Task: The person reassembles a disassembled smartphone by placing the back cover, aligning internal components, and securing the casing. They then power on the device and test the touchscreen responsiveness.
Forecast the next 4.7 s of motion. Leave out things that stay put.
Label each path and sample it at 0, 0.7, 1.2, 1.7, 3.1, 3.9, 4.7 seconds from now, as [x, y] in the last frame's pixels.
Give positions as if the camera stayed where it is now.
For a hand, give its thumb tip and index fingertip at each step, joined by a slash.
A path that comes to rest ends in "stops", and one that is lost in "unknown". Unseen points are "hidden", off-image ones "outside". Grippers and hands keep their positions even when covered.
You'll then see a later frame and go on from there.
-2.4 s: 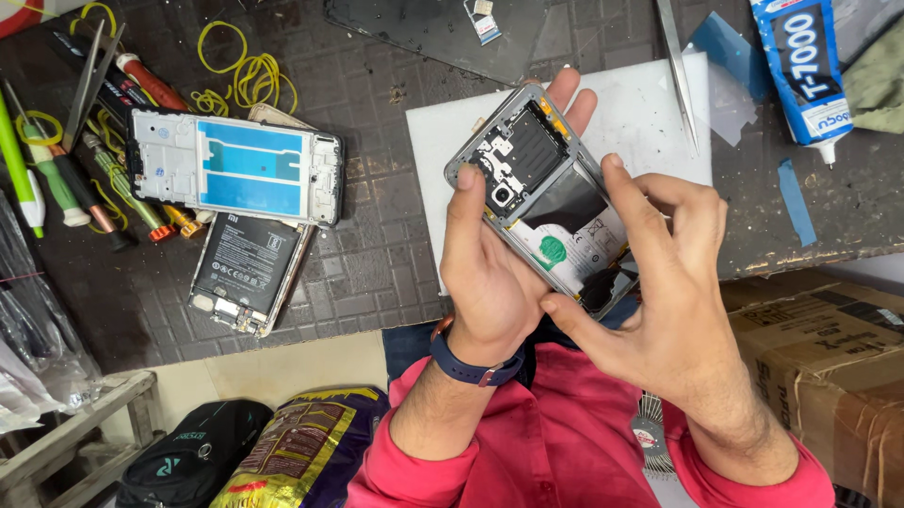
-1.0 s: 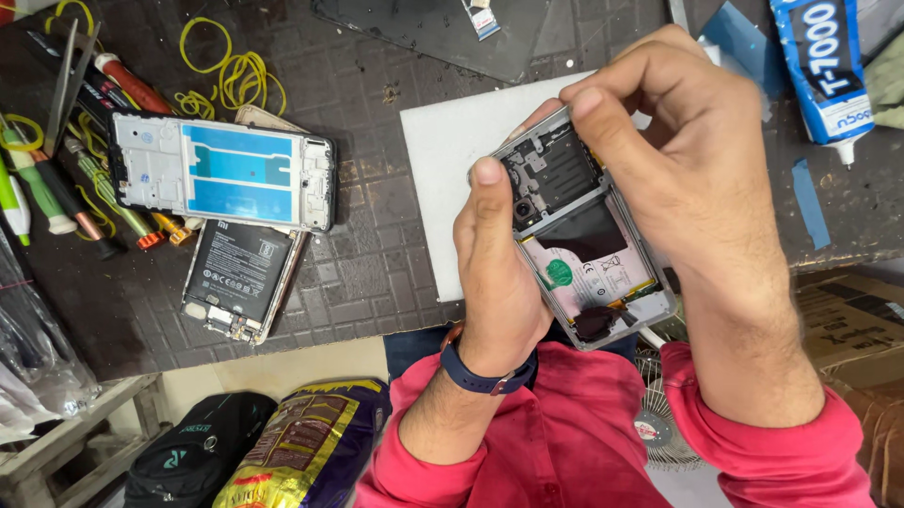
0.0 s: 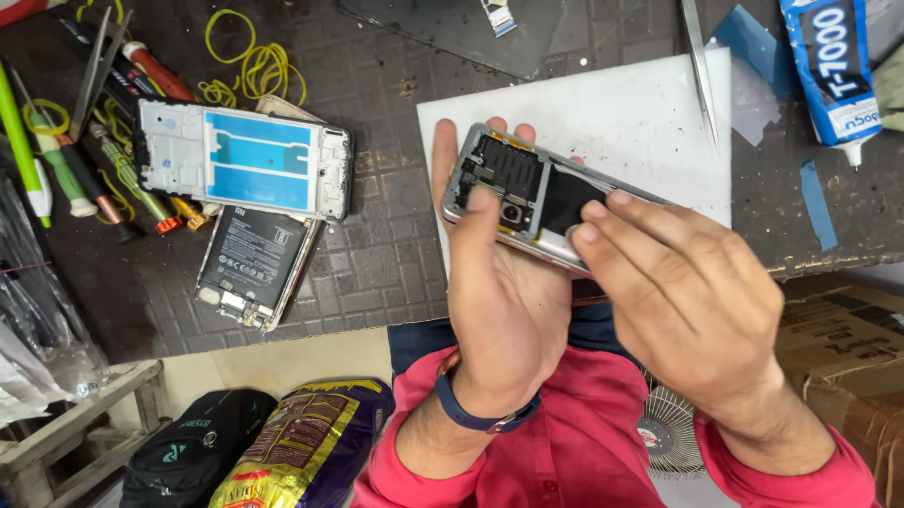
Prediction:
smartphone with exposed battery: [562, 209] [599, 202] [587, 202] [583, 201] [587, 195] [571, 198] [558, 216]
left hand: [478, 198]/[456, 120] [542, 212]/[529, 172] [528, 203]/[526, 186] [529, 211]/[525, 192] [529, 211]/[526, 182] [505, 227]/[492, 195] [510, 271]/[492, 229]
right hand: [605, 245]/[584, 222] [637, 211]/[620, 182] [598, 212]/[610, 194] [598, 215]/[619, 193] [622, 214]/[632, 184] [582, 213]/[581, 194] [611, 213]/[600, 197]

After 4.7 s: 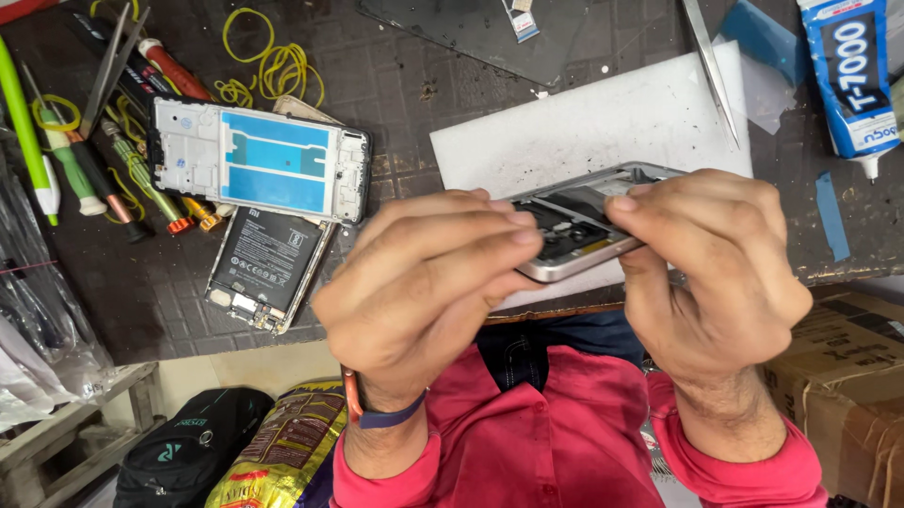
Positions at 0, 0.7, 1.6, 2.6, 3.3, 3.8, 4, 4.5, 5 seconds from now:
smartphone with exposed battery: [586, 222] [574, 217] [624, 219] [612, 194] [618, 185] [626, 183] [641, 182] [649, 189] [654, 193]
left hand: [539, 277]/[523, 236] [558, 289]/[538, 260] [506, 231]/[483, 183] [583, 224]/[574, 184] [574, 205]/[578, 165] [584, 207]/[587, 169] [603, 221]/[629, 171] [604, 207]/[630, 171] [601, 205]/[629, 174]
right hand: [634, 217]/[629, 202] [592, 220]/[605, 216] [591, 265]/[594, 259] [614, 224]/[637, 190] [661, 205]/[673, 184] [662, 201]/[674, 186] [656, 201]/[670, 183] [714, 221]/[718, 197] [732, 223]/[765, 186]

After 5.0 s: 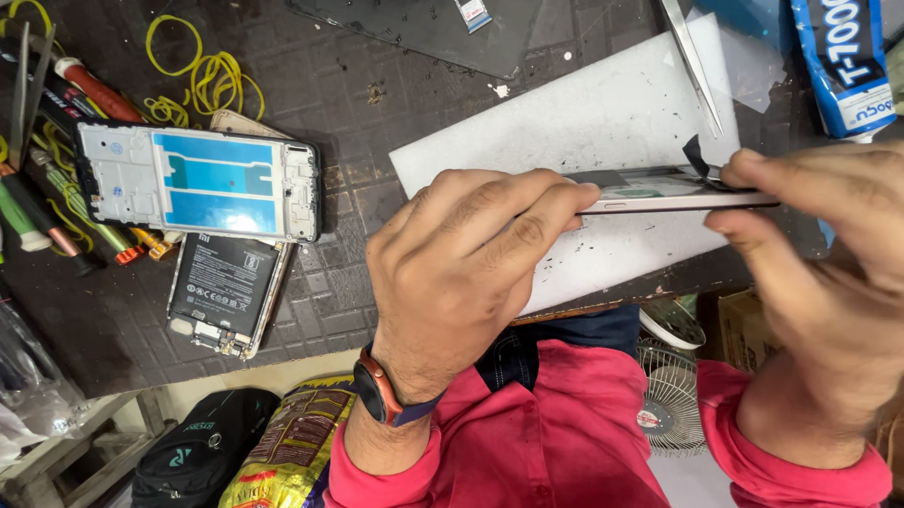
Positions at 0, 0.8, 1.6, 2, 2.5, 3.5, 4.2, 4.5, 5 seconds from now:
smartphone with exposed battery: [621, 193] [621, 214] [627, 227] [622, 218] [620, 223] [628, 256] [673, 226] [670, 241] [692, 240]
left hand: [561, 215]/[585, 184] [569, 241]/[581, 217] [626, 198]/[617, 141] [647, 159]/[627, 166] [648, 171]/[634, 168] [662, 185]/[657, 184] [736, 356]/[767, 309] [702, 342]/[713, 312] [704, 342]/[726, 298]
right hand: [712, 214]/[746, 175] [712, 218]/[760, 211] [700, 228]/[720, 262] [699, 213]/[721, 247] [726, 132]/[710, 137] [718, 285]/[758, 261] [714, 317]/[757, 275] [714, 339]/[774, 302] [789, 294]/[832, 281]

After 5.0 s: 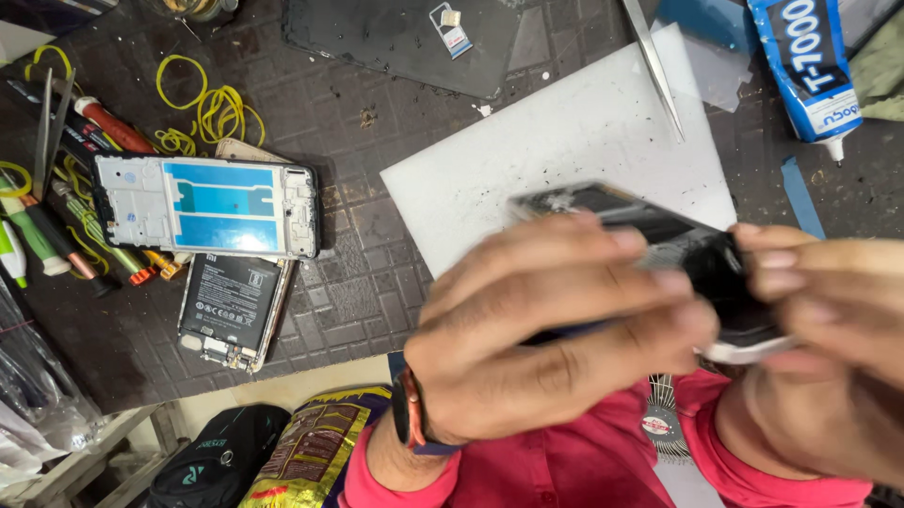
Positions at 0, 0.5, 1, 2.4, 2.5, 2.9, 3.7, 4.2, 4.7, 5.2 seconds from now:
smartphone with exposed battery: [657, 247] [605, 238] [591, 241] [564, 246] [562, 247] [552, 249] [628, 300] [647, 289] [672, 303] [632, 281]
left hand: [665, 343]/[674, 302] [575, 269]/[588, 232] [576, 271]/[573, 238] [488, 276]/[464, 238] [482, 275]/[460, 238] [478, 272]/[461, 241] [610, 390]/[610, 331] [665, 415]/[665, 362] [652, 373]/[650, 292] [602, 327]/[617, 290]
right hand: [758, 295]/[796, 281] [660, 261]/[706, 230] [616, 245]/[624, 243] [566, 267]/[593, 231] [575, 263]/[598, 234] [564, 260]/[578, 237] [635, 371]/[708, 305] [698, 347]/[749, 339] [747, 362]/[768, 342] [687, 292]/[738, 267]

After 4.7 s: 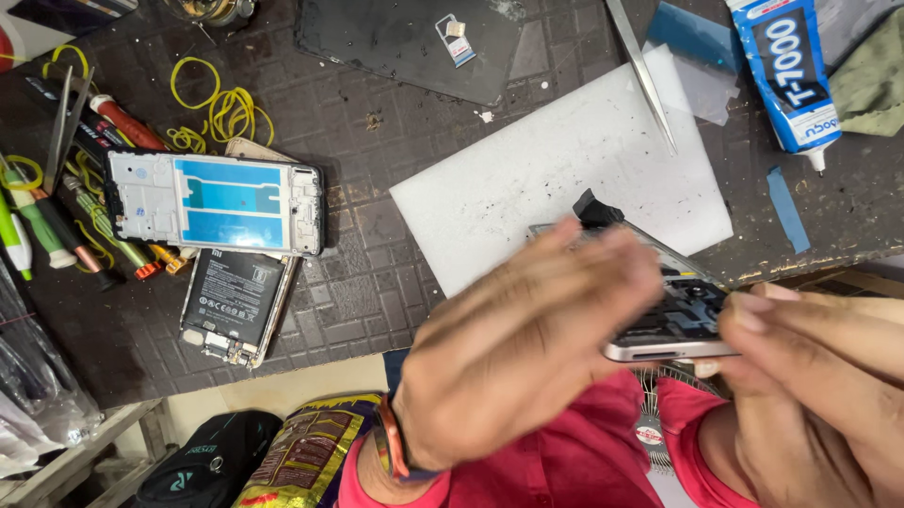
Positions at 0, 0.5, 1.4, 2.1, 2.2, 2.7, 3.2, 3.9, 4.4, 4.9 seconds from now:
smartphone with exposed battery: [661, 294] [623, 271] [582, 242] [552, 252] [551, 253] [570, 266] [637, 217] [551, 268] [524, 259] [506, 263]
left hand: [640, 352]/[637, 269] [593, 309]/[607, 271] [547, 268]/[558, 237] [515, 273]/[497, 217] [515, 276]/[502, 224] [541, 290]/[537, 254] [546, 271]/[521, 241] [554, 286]/[537, 179] [485, 299]/[512, 151] [410, 291]/[556, 143]
right hand: [735, 359]/[754, 338] [676, 288]/[725, 264] [594, 251]/[613, 241] [594, 261]/[631, 246] [594, 260]/[636, 245] [600, 267]/[653, 246] [618, 342]/[683, 229] [576, 297]/[605, 287] [576, 295]/[619, 321] [537, 327]/[542, 361]

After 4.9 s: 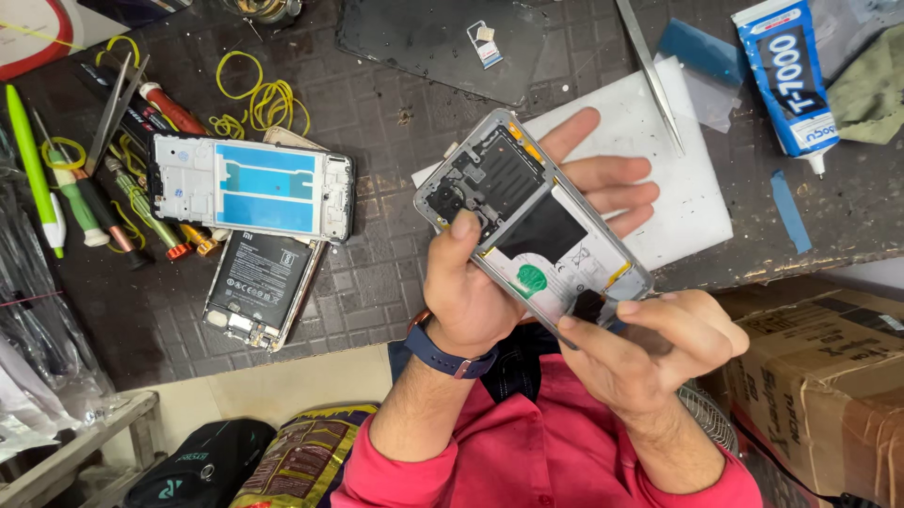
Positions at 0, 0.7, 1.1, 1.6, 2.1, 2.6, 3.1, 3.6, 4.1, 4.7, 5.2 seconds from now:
smartphone with exposed battery: [534, 229] [517, 234] [571, 268] [592, 265] [578, 252] [604, 298] [682, 341] [555, 269] [544, 291] [535, 380] [561, 286]
left hand: [462, 220]/[582, 120] [484, 200]/[565, 183] [511, 186]/[590, 216] [513, 173]/[602, 187] [522, 187]/[608, 193] [689, 379]/[553, 163] [713, 359]/[713, 291] [597, 306]/[514, 178] [507, 289]/[491, 223] [474, 404]/[503, 294] [493, 334]/[569, 195]
right hand: [555, 304]/[562, 330] [563, 313]/[612, 296] [594, 355]/[668, 305] [605, 348]/[706, 302] [607, 334]/[649, 333] [644, 262]/[692, 260] [642, 273]/[681, 239] [625, 269]/[637, 270] [606, 359]/[671, 299] [610, 427]/[640, 384] [657, 353]/[707, 284]

